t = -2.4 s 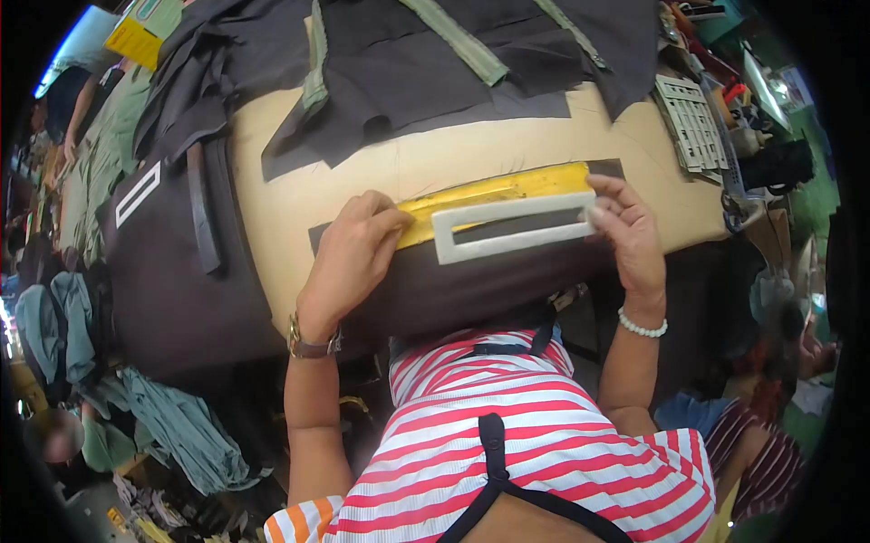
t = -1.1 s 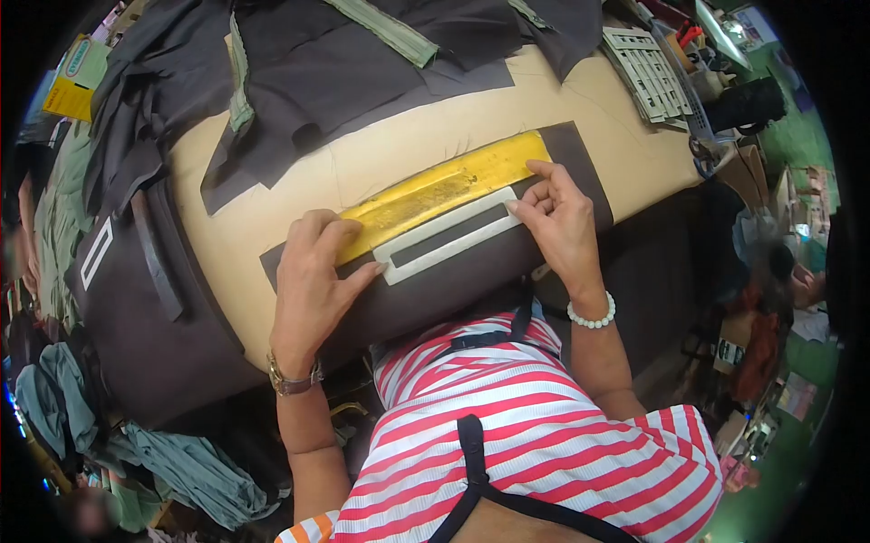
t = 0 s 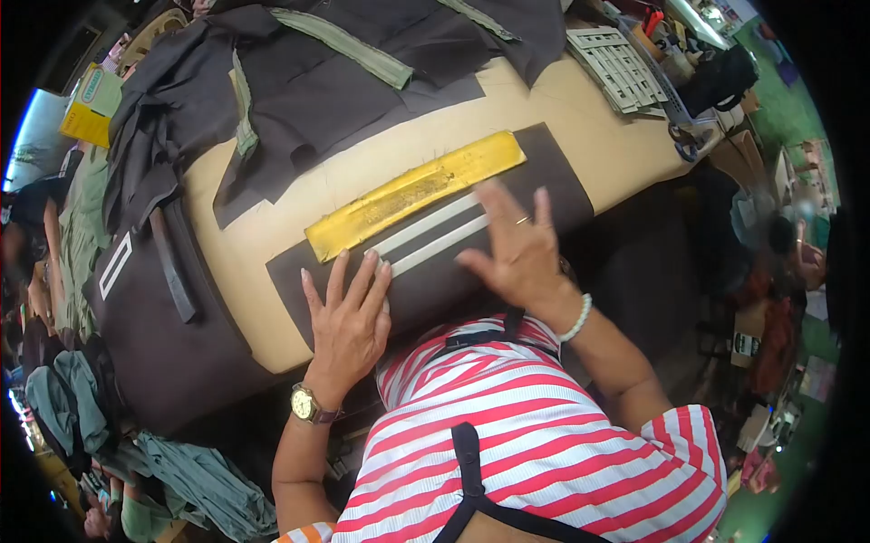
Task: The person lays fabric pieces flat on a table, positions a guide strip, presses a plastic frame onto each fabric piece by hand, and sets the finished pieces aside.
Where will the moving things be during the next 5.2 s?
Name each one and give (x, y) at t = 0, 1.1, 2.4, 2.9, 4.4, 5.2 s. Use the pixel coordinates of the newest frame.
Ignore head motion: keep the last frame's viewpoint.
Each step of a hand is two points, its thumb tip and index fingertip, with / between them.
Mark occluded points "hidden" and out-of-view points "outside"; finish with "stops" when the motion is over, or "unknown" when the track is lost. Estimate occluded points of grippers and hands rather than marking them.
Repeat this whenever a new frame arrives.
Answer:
yellow guide strip: (415, 191) (407, 200) (679, 140) stops
white rectangular plastic frame: (432, 233) (435, 241) (435, 241) (275, 320) (92, 282) (102, 278)
dark fabric panel: (428, 278) (428, 278) (445, 252) (310, 320) (116, 339) (133, 347)
dark metal hammer: (169, 261) (169, 261) (169, 261) (169, 261) hidden (176, 227)
left hand: (380, 306)/(385, 267) (382, 303)/(378, 281) (322, 310)/(278, 295) (192, 426)/(185, 425) (84, 284)/(71, 301) (122, 248)/(110, 263)
right hand: (459, 256)/(488, 185) (454, 184)/(454, 143) (663, 135)/(683, 131) (455, 154)/(479, 136) (144, 200)/(146, 162) (188, 139)/(161, 115)

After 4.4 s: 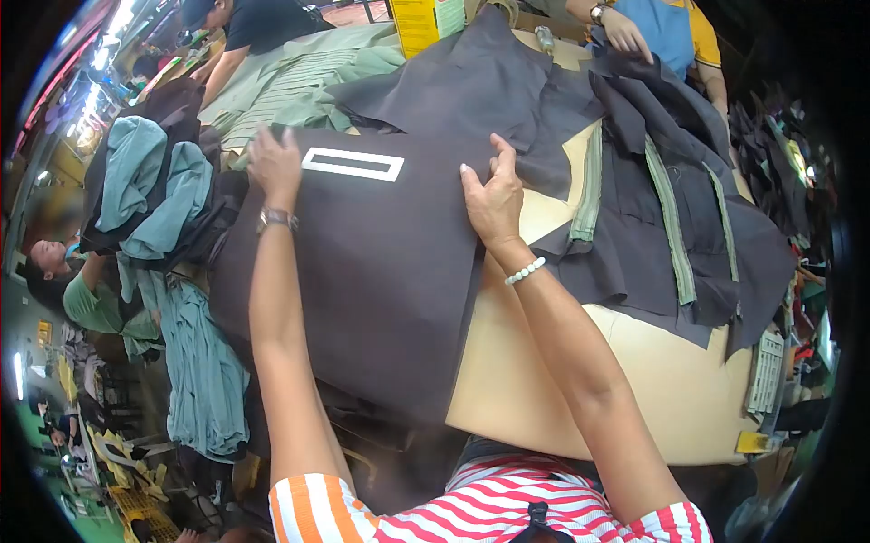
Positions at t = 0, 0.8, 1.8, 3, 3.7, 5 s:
white rectangular plastic frame: (353, 164) (371, 169) (382, 173) stops
dark fabric panel: (360, 271) (375, 293) (412, 325) stops
dark fabric panel: hidden hidden hidden (717, 505) (657, 409) (645, 429)
dark metal hammer: hidden (525, 256) (448, 307) stops
left hand: (291, 129)/(258, 122) (374, 156)/(336, 147) (346, 136)/(312, 107) (648, 432)/(649, 392) (591, 389)/(626, 394) (611, 460)/(662, 432)
right hand: (467, 165)/(497, 139) (581, 195)/(588, 152) (686, 481)/(697, 481) (755, 497)/(756, 486) (673, 388)/(702, 368) (725, 429)/(746, 436)

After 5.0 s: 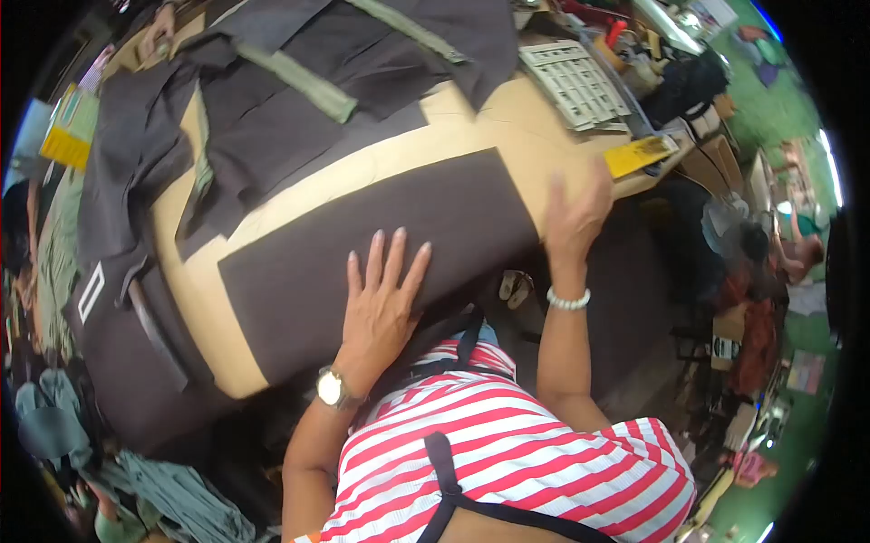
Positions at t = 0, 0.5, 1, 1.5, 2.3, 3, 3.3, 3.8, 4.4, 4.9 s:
yellow guide strip: (639, 155) (638, 160) (681, 116) (348, 246) (339, 236) (336, 240) (343, 233) (351, 232) (344, 237) (344, 236)
dark fabric panel: (387, 265) (389, 296) stops
left hand: (417, 312)/(429, 247) (433, 321)/(421, 253) (448, 313)/(423, 256) (397, 314)/(382, 292) (281, 315)/(264, 292) stops
right hand: (545, 171)/(593, 156) (616, 169)/(645, 178) (653, 247)/(655, 216) (454, 199)/(469, 162) (463, 204)/(459, 178) (454, 208)/(444, 189) (456, 206)/(451, 188) stops

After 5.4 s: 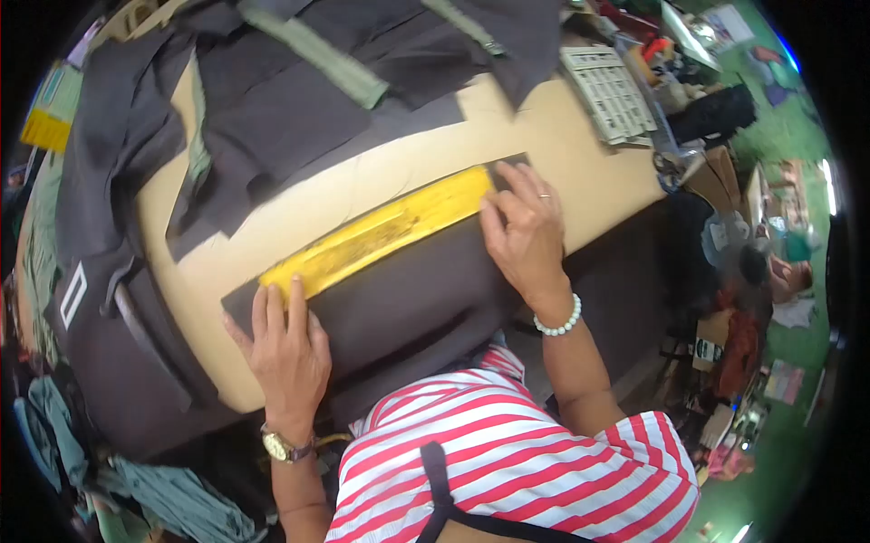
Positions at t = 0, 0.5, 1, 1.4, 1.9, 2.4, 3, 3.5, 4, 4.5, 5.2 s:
white rectangular plastic frame: hidden hidden (595, 54) (615, 12) (623, 48) (609, 54) (385, 286) (383, 282) (388, 277) (384, 281) (398, 282)
left hand: (301, 319)/(292, 286) (314, 311)/(307, 274) (314, 311)/(306, 274) (316, 309)/(306, 274) (315, 309)/(306, 276) (307, 295)/(306, 278) (311, 308)/(296, 274) (318, 312)/(297, 271) (320, 312)/(300, 273) (325, 322)/(323, 292) (308, 349)/(343, 312)
right hand: (489, 201)/(493, 188) (588, 66)/(587, 60) (579, 57)/(587, 41) (645, 36)/(650, 19) (616, 80)/(630, 69) (634, 101)/(619, 70) (463, 243)/(467, 204) (458, 243)/(468, 201) (467, 244)/(484, 202) (462, 255)/(459, 244) (406, 312)/(426, 245)

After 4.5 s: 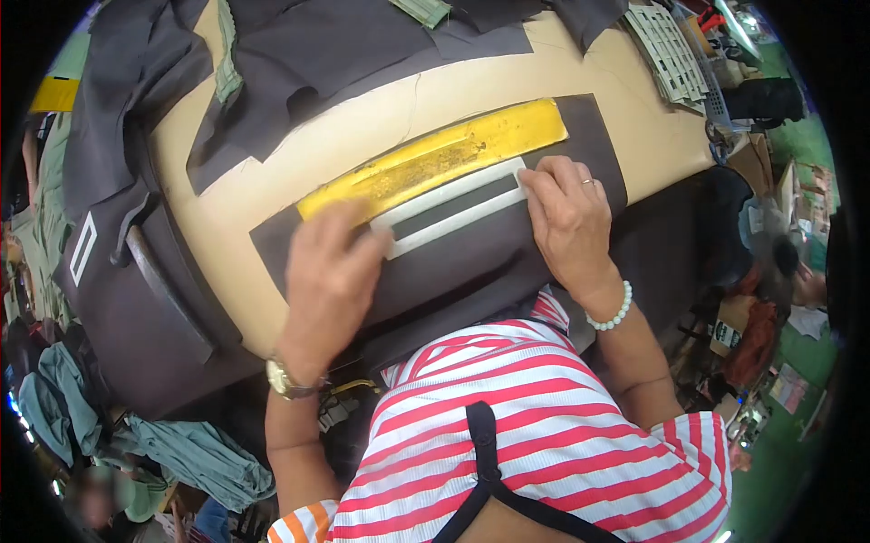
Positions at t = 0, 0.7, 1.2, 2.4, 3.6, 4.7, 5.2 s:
yellow guide strip: (432, 157) (432, 157) (432, 157) (451, 148) (648, 111) stops
dark fabric panel: (446, 258) (446, 258) (446, 258) (446, 258) (261, 350) (148, 298) (166, 291)
white rectangular plastic frame: (450, 208) (465, 210) (460, 216) (460, 216) (208, 419) (83, 251) (92, 235)
left hand: (373, 254)/(374, 220) (349, 286)/(394, 245) (358, 281)/(394, 248) (318, 260)/(289, 231) (174, 489)/(173, 492) (64, 258)/(53, 272) (74, 240)/(58, 262)
right hand: (529, 189)/(528, 177) (466, 247)/(496, 174) (533, 179)/(564, 142) (470, 170)/(462, 131) (339, 184)/(320, 86) (111, 185)/(107, 128) (153, 177)/(160, 173)

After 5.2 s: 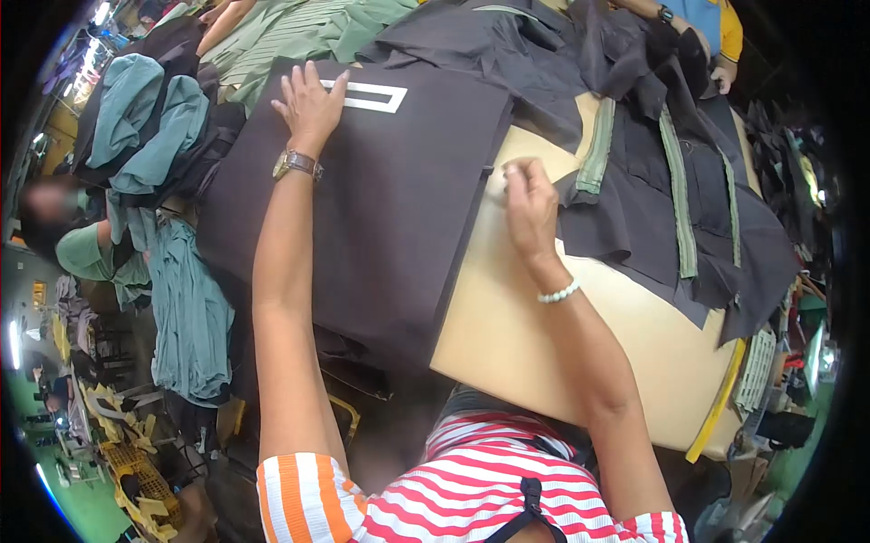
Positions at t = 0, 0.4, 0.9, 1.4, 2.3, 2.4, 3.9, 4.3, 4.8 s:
dark fabric panel: hidden hidden hidden hidden (652, 500) (652, 499) (655, 362) (630, 383) (624, 381)
dark metal hammer: hidden hidden (518, 227) (413, 218) (426, 232) stops
left hand: (351, 74)/(307, 60) (389, 85)/(341, 73) (396, 88)/(340, 76) (393, 88)/(338, 76) (328, 85)/(351, 68) (323, 84)/(350, 67) (613, 361)/(597, 290) (548, 414)/(560, 351) (601, 447)/(646, 408)
right hand: (509, 167)/(506, 167) (451, 224)/(429, 196) (512, 220)/(506, 212) (401, 241)/(382, 220) (666, 461)/(670, 462) (662, 460)/(664, 462) (659, 367)/(689, 350) (671, 386)/(698, 371) (669, 402)/(701, 390)

